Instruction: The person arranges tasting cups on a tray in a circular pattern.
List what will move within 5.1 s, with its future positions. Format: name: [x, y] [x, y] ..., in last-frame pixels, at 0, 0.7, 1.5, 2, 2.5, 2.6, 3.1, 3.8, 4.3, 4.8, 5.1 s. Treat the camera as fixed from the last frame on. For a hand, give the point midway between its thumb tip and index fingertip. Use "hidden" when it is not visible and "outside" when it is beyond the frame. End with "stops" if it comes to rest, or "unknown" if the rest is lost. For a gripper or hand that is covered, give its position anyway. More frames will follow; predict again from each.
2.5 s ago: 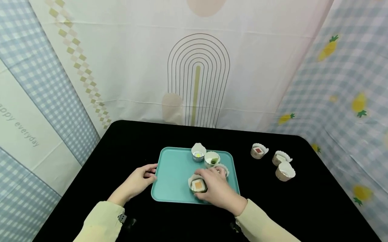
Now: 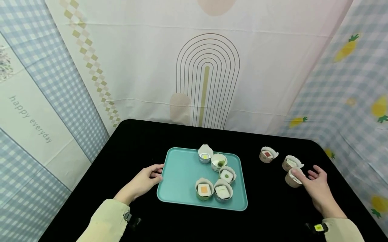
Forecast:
beige paper cup with small sushi roll: [294, 178] [297, 177] [296, 178] [296, 177] [297, 177] [297, 177] [299, 176] [284, 166] [261, 162] [238, 159] [223, 161]
right hand: [308, 167] [297, 177] [295, 178] [295, 179] [295, 179] [295, 179] [294, 178] [281, 168] [258, 162] [235, 161] [221, 162]

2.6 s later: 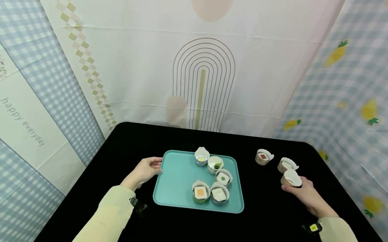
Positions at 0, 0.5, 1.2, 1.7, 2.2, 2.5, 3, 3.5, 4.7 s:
beige paper cup with small sushi roll: [292, 179] [294, 177] [279, 168] [257, 164] [234, 161] [219, 163] [199, 168] [190, 171] [185, 179]
right hand: [290, 180] [289, 180] [276, 169] [254, 164] [231, 163] [217, 164] [197, 166] [189, 170] [185, 174]

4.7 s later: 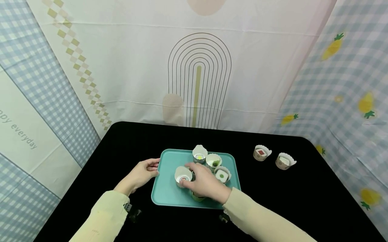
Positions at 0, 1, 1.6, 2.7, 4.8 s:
right hand: [184, 173] [186, 177] [218, 162] [279, 153] unknown

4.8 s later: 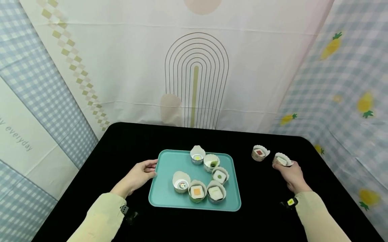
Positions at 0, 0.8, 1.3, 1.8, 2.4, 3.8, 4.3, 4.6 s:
beige paper cup with white square sushi: hidden hidden [274, 151] [245, 153] [218, 157] [182, 161] [179, 165] [179, 166]

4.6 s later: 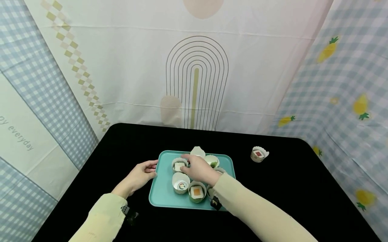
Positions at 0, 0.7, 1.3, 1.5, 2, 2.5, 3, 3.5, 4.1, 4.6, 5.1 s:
right hand: [182, 161] [181, 166] [185, 159] [199, 151] [241, 140] [261, 141] [264, 146] [255, 153] stops

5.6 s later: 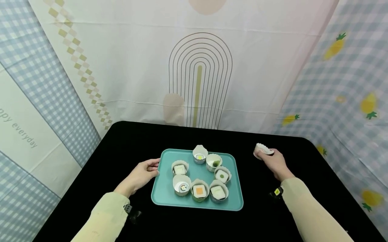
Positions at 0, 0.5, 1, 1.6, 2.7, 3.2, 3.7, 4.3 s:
paper cup with red-topped sushi: [263, 151] [260, 145] [244, 142] [215, 145] [186, 147] [185, 149] [184, 154] [185, 156]
right hand: [262, 151] [260, 145] [240, 142] [214, 146] [186, 147] [185, 149] [185, 150] [187, 152]

